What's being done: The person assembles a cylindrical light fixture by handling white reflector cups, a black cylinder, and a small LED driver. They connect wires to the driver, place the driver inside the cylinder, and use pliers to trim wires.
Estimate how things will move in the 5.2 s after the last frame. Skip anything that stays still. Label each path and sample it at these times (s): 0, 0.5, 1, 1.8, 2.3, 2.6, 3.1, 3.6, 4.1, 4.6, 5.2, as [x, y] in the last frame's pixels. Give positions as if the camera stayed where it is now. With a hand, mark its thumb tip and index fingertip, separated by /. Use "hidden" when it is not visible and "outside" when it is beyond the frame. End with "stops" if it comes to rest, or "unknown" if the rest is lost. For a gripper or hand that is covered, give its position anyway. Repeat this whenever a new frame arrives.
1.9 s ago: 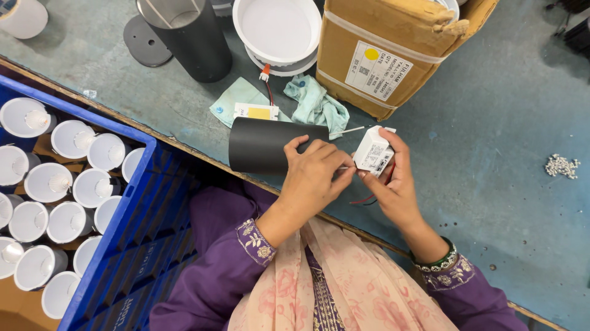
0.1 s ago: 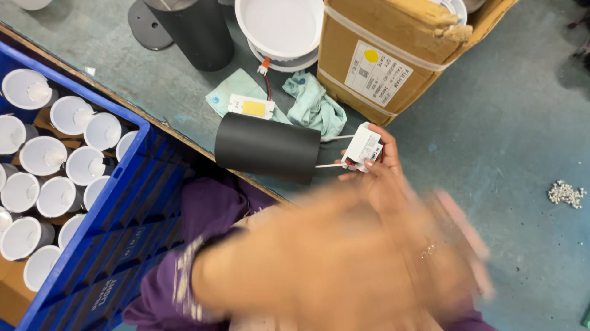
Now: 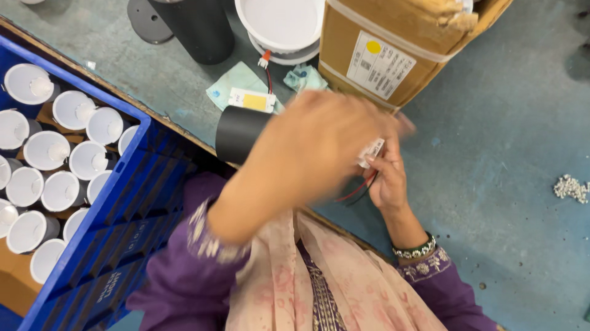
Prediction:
white LED driver with wires: [371, 153] [365, 139] [368, 141] [366, 143] stops
left hand: [362, 154]/[392, 127] [344, 123]/[342, 121] [347, 148]/[348, 139] [345, 153]/[338, 150] [350, 153]/[346, 151] [349, 153]/[343, 150] [348, 154]/[344, 151] [348, 157]/[343, 151] [344, 157]/[340, 155] [347, 156]/[345, 152] [343, 156]/[339, 158]
right hand: [367, 157]/[372, 120] [361, 161]/[375, 119] [359, 161]/[377, 121] [359, 165]/[376, 123] stops

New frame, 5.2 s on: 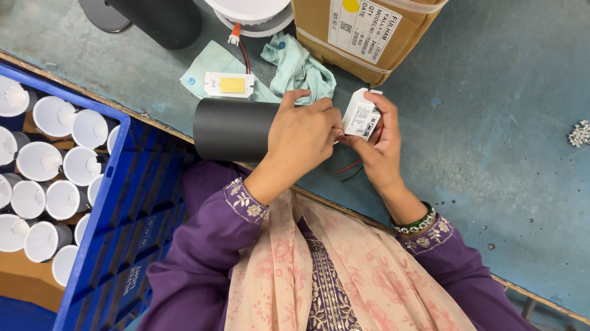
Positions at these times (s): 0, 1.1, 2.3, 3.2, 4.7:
black cylindrical housing: [247, 131] [247, 131] [247, 131] [247, 131] [284, 149]
white LED driver with wires: [361, 115] [364, 110] [361, 105] [363, 111] [329, 125]
left hand: [337, 130]/[332, 132] [339, 129]/[331, 129] [336, 129]/[335, 121] [337, 134]/[330, 129] [317, 174]/[270, 109]
right hand: [352, 136]/[368, 95] [354, 136]/[375, 89] [353, 134]/[369, 80] [352, 136]/[372, 88] [317, 149]/[330, 99]

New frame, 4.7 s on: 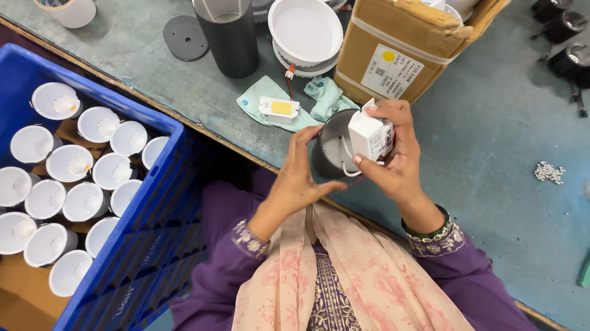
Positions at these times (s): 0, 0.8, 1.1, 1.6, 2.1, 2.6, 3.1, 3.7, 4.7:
black cylindrical housing: [339, 147] [353, 140] stops
white LED driver with wires: [371, 134] [387, 134] [390, 130] [391, 124] [390, 124] [388, 124] [383, 127] [390, 126] [374, 111]
yellow adhesive backing paper: hidden [374, 134] [381, 132] [379, 123] [378, 123] [375, 124] [371, 118] [302, 143] [306, 151]
left hand: [346, 184]/[317, 126] [365, 140]/[363, 123] [366, 138]/[367, 126] [371, 139]/[373, 133] [370, 130]/[368, 132] [369, 137]/[367, 135] [355, 117]/[348, 116] [300, 142]/[290, 144] [357, 129]/[371, 72]
right hand: [357, 155]/[376, 114] [382, 153]/[392, 107] [395, 144]/[390, 104] [390, 136]/[394, 105] [387, 137]/[393, 106] [386, 138]/[389, 104] [385, 139]/[384, 105] [399, 143]/[389, 99] [416, 112]/[419, 81]

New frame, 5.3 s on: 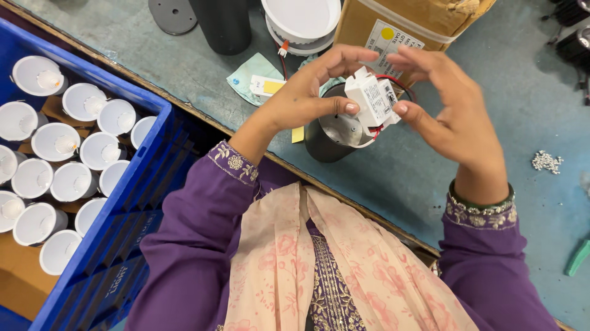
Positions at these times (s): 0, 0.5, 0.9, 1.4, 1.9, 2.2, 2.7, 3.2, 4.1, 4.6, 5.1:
white LED driver with wires: [371, 97] [377, 92] [406, 81] [409, 87] [411, 86] [408, 86] [404, 86] [408, 81] [391, 85] stops
left hand: [355, 113]/[374, 56] [359, 100]/[367, 59] [334, 117]/[338, 94] [349, 102]/[347, 96] [359, 103]/[344, 99] [356, 106]/[346, 98] [351, 95]/[351, 81] [369, 110]/[370, 101] [361, 115]/[356, 108] stops
right hand: [389, 108]/[398, 51] [388, 103]/[393, 51] [416, 91]/[435, 49] [421, 95]/[429, 63] [420, 95]/[430, 65] [419, 93]/[431, 64] [403, 109]/[422, 62] [406, 103]/[432, 61] [376, 119]/[412, 60] [373, 120]/[409, 66] [373, 119]/[406, 63]

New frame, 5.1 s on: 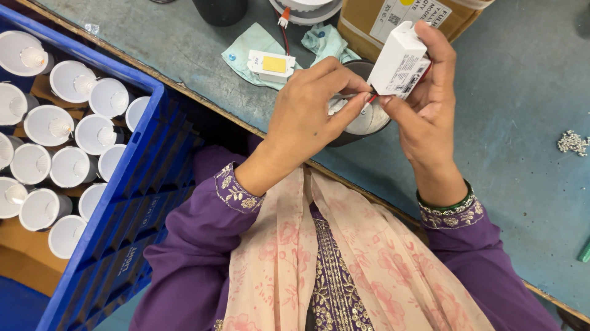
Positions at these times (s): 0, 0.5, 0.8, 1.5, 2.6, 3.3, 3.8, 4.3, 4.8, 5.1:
white LED driver with wires: [400, 62] [393, 63] [392, 62] [398, 60] [398, 60] [408, 77] [407, 71] [405, 67] [402, 58] [402, 54]
left hand: [367, 97]/[362, 89] [364, 99]/[360, 93] [363, 98]/[359, 92] [361, 92]/[357, 88] [366, 77]/[359, 71] [375, 78]/[359, 78] [375, 77]/[363, 73] [373, 80]/[364, 75] [372, 70]/[367, 67] [371, 65]/[368, 64]
right hand: [382, 98]/[423, 31] [379, 100]/[413, 30] [376, 96]/[409, 31] [382, 85]/[424, 29] [380, 84]/[426, 36] [395, 79]/[420, 55] [391, 81]/[427, 43] [389, 83]/[439, 36] [388, 77]/[420, 30] [381, 76]/[414, 28]

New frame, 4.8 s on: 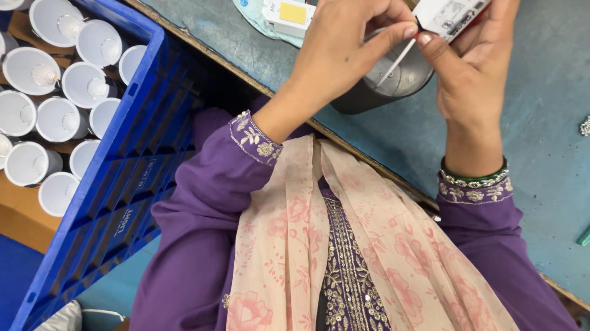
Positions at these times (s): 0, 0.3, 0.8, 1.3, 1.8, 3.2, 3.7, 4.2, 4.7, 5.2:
black cylindrical housing: [387, 72] [387, 72] [387, 72] [387, 72] [387, 72] [387, 72] [387, 72] [387, 72] [359, 79] [321, 72]
white LED driver with wires: [450, 14] [451, 9] [449, 8] [436, 21] [413, 47] hidden hidden [375, 75] [349, 84] [316, 77]
green-handled pliers: [584, 236] [584, 236] [584, 236] [584, 236] [584, 236] hidden hidden hidden hidden outside
left hand: [410, 28]/[402, 24] [410, 21]/[404, 20] [411, 37]/[410, 23] [372, 33]/[368, 9] [386, 73]/[373, 27] [376, 85]/[368, 87] [379, 87]/[378, 84] [317, 101]/[312, 68] [347, 133]/[315, 52] [317, 123]/[291, 62]
right hand: [424, 40]/outside [417, 37]/outside [425, 46]/outside [409, 66]/outside [413, 38]/[445, 22] [385, 146]/[389, 136] [388, 145]/[390, 137] [390, 139]/[391, 134] [398, 132]/[393, 132] [574, 217]/outside

